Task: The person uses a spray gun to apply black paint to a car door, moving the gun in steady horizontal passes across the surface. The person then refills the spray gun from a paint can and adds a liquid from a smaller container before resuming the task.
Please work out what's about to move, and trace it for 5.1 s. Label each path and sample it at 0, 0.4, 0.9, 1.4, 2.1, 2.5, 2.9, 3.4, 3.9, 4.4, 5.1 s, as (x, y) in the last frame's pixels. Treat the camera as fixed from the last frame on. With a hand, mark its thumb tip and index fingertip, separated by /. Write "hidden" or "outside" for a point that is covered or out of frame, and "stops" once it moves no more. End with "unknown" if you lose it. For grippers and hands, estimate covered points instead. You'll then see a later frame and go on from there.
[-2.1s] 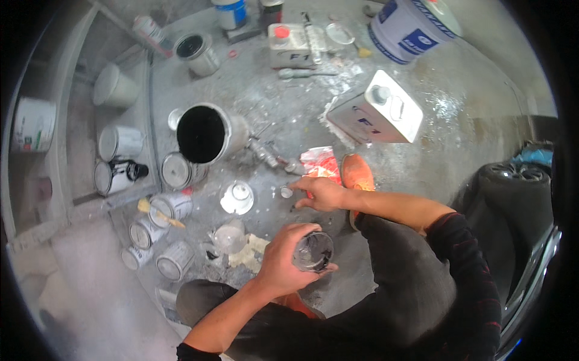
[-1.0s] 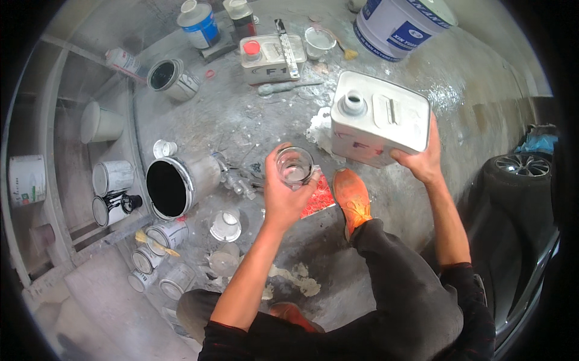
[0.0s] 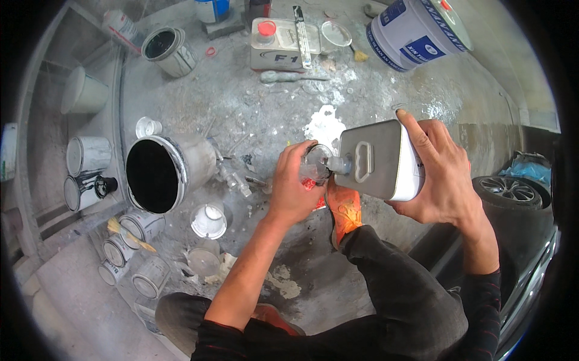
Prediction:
clear plastic measuring cup: (315, 165) (319, 171) (322, 174) (322, 172) (321, 169) (315, 169) (291, 211) (292, 278) (273, 308) (251, 300) (219, 266)
white rectangular F1 metal can: (387, 162) (400, 172) (403, 174) (402, 173) (399, 167) (396, 161) (379, 107) (362, 122) stops
left hand: (322, 179)/(312, 142) (323, 185)/(316, 150) (327, 188)/(319, 153) (329, 185)/(319, 152) (338, 184)/(320, 146) (335, 185)/(311, 139) (315, 224)/(288, 175) (309, 290)/(292, 254) (289, 317)/(267, 288) (272, 305)/(237, 276) (252, 273)/(205, 235)
right hand: (404, 194)/(404, 112) (401, 200)/(395, 120) (402, 203)/(393, 123) (404, 202)/(397, 122) (416, 201)/(423, 117) (420, 196)/(434, 117) (387, 145)/(411, 97) (386, 167)/(397, 152) (251, 204)/(242, 190) (277, 233)/(267, 221) (385, 155)/(383, 127)

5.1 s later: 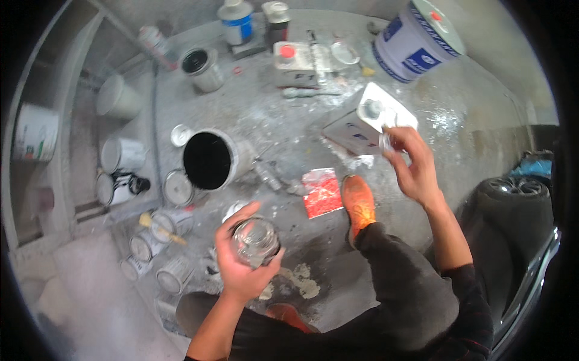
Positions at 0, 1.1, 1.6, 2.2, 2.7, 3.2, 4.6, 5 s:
clear plastic measuring cup: (255, 242) (278, 241) (281, 236) (241, 243) hidden hidden (323, 156) (344, 125)
small round can cap: (385, 142) (382, 104) hidden hidden hidden hidden hidden (407, 119)
left hand: (282, 251)/(247, 212) (300, 252)/(270, 213) (301, 249)/(269, 208) (273, 250)/(214, 210) (220, 232)/(185, 213) (216, 231)/(181, 212) (349, 174)/(314, 130) (369, 143)/(339, 103)
right hand: (391, 152)/(388, 128) (381, 112)/(389, 95) (395, 117)/(379, 96) (384, 119)/(402, 111) (362, 102)/(383, 107) (366, 116)/(379, 104) (393, 115)/(389, 103) (401, 124)/(408, 114)

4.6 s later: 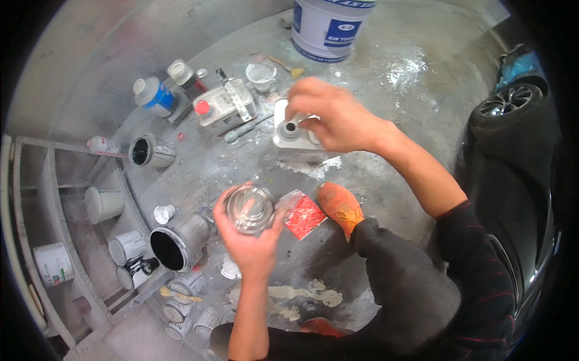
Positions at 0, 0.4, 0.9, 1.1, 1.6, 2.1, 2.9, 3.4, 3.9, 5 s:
clear plastic measuring cup: (251, 208) (261, 166) (265, 146) (255, 146) (253, 150) (256, 155) (257, 141) (263, 133) stops
left hand: (284, 211)/(234, 189) (294, 171)/(248, 147) (301, 151)/(252, 124) (294, 148)/(245, 124) (291, 146)/(236, 126) (296, 157)/(239, 130) (286, 146)/(245, 119) (291, 139)/(251, 111) stops
right hand: (310, 125)/(295, 118) (330, 124)/(331, 111) (335, 126)/(328, 123) (318, 126)/(308, 102) (284, 179)/(272, 127) (275, 169)/(260, 136) (331, 134)/(325, 112) (331, 132)/(326, 113) stops

